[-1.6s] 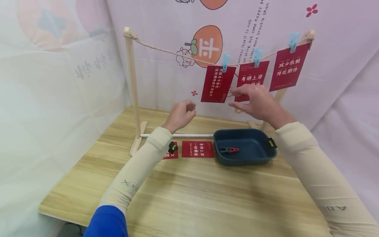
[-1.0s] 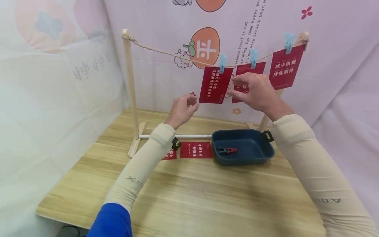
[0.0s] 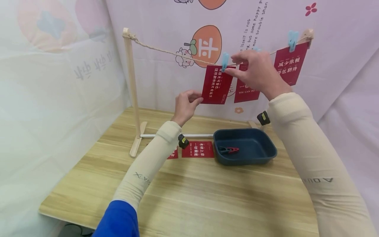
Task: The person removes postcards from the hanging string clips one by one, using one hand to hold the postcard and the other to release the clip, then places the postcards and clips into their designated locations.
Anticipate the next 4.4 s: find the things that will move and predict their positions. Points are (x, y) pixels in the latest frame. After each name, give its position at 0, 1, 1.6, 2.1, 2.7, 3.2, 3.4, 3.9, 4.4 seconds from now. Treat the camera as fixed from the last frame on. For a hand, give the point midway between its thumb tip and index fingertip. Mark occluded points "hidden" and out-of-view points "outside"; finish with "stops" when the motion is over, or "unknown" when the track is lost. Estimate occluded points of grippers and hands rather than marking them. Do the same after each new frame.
red postcard with sideways text: (218, 85) (217, 85) (218, 85) (219, 85) (218, 85) (217, 89) (215, 91) (210, 93) (208, 96)
light blue clip: (225, 62) (225, 63) (225, 62) (227, 60) (230, 54) (230, 63) (230, 70) (228, 82) (230, 91)
left hand: (207, 97) (206, 97) (207, 97) (207, 97) (207, 98) (206, 100) (204, 101) (201, 102) (196, 104)
right hand: (232, 64) (228, 56) (228, 55) (229, 51) (233, 47) (232, 59) (232, 66) (231, 80) (232, 91)

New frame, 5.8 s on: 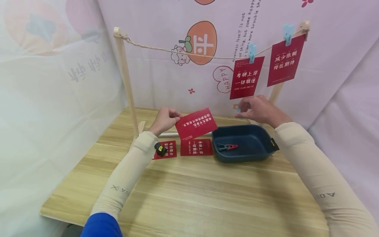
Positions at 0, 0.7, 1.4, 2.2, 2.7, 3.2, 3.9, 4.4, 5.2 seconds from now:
red postcard with sideways text: (196, 124) (193, 144) (194, 158) (193, 170) stops
light blue clip: (238, 111) (236, 125) (237, 135) hidden hidden hidden (239, 146) stops
left hand: (184, 118) (184, 134) (185, 148) (186, 159) (186, 159) (187, 158) (191, 147) (194, 137) (206, 124)
right hand: (240, 114) (238, 128) (240, 138) (241, 145) (238, 147) (237, 146) (235, 137) (232, 129) (241, 101)

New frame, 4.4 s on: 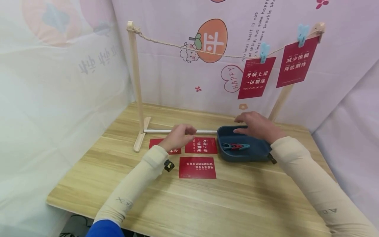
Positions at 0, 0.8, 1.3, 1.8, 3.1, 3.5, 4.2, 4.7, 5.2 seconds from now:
red "You can do it" postcard: (256, 78) (256, 78) (256, 78) (256, 78) (256, 79) (256, 79) (255, 77) (253, 76) (245, 76)
light blue clip: (264, 53) (264, 53) (264, 53) (264, 53) (263, 53) (263, 54) (265, 54) (265, 47) (262, 43)
left hand: (200, 135) (213, 122) (221, 114) (227, 107) (245, 94) (246, 94) (246, 92) (243, 91) (237, 91)
right hand: (238, 128) (249, 101) (262, 79) (272, 60) (266, 46) (267, 47) (273, 45) (274, 38) (269, 37)

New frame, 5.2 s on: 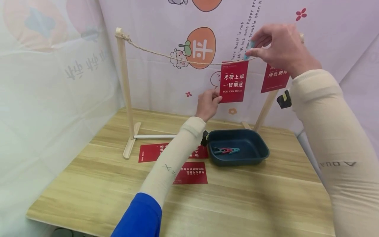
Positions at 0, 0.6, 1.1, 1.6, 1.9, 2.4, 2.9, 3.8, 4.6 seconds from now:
red "You can do it" postcard: (233, 82) (224, 82) (220, 84) (215, 86) (212, 89) (206, 93) (199, 97) (189, 104) (183, 113)
light blue clip: (248, 51) (246, 58) (245, 68) (244, 78) (243, 85) (242, 93) (241, 101) (241, 116) (243, 127)
left hand: (226, 96) (218, 96) (212, 96) (207, 97) (203, 98) (195, 100) (187, 102) (176, 105) (170, 112)
right hand: (254, 46) (251, 54) (248, 64) (246, 74) (245, 82) (242, 91) (241, 100) (241, 116) (242, 127)

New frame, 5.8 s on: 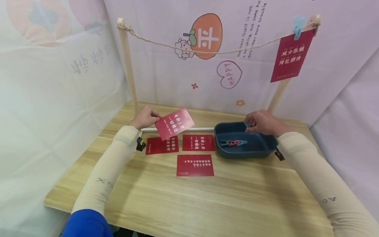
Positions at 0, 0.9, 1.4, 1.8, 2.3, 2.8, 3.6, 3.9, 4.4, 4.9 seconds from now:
red "You can do it" postcard: (175, 124) (173, 136) (171, 144) (169, 152) (164, 157) (161, 158) (161, 157) (162, 158) (160, 164) (160, 164)
light blue clip: (248, 126) (248, 131) (248, 133) (248, 136) (248, 137) (247, 137) hidden hidden (248, 141) (248, 141)
left hand: (164, 118) (159, 130) (157, 138) (155, 147) (151, 152) (150, 155) (150, 155) (151, 155) (152, 154) (161, 145)
right hand: (248, 128) (249, 133) (249, 136) (249, 137) (249, 138) (250, 140) (249, 142) (248, 142) (247, 137) (243, 134)

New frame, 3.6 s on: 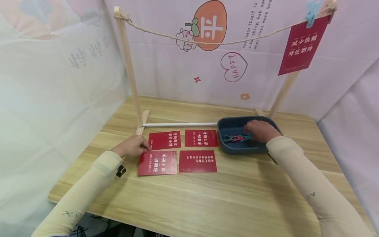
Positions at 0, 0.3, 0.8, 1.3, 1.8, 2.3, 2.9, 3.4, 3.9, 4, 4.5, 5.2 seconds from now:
red "You can do it" postcard: (158, 163) (158, 163) (156, 171) stops
left hand: (152, 152) (152, 152) (154, 150) (163, 141) (173, 130) (182, 121) (199, 114) (210, 109) (222, 109) (224, 108) (231, 105) (252, 94)
right hand: (253, 138) (252, 138) (251, 133) (248, 130) (248, 126) (251, 122) (259, 113) (264, 107) (270, 94) (275, 89) (286, 71) (312, 35)

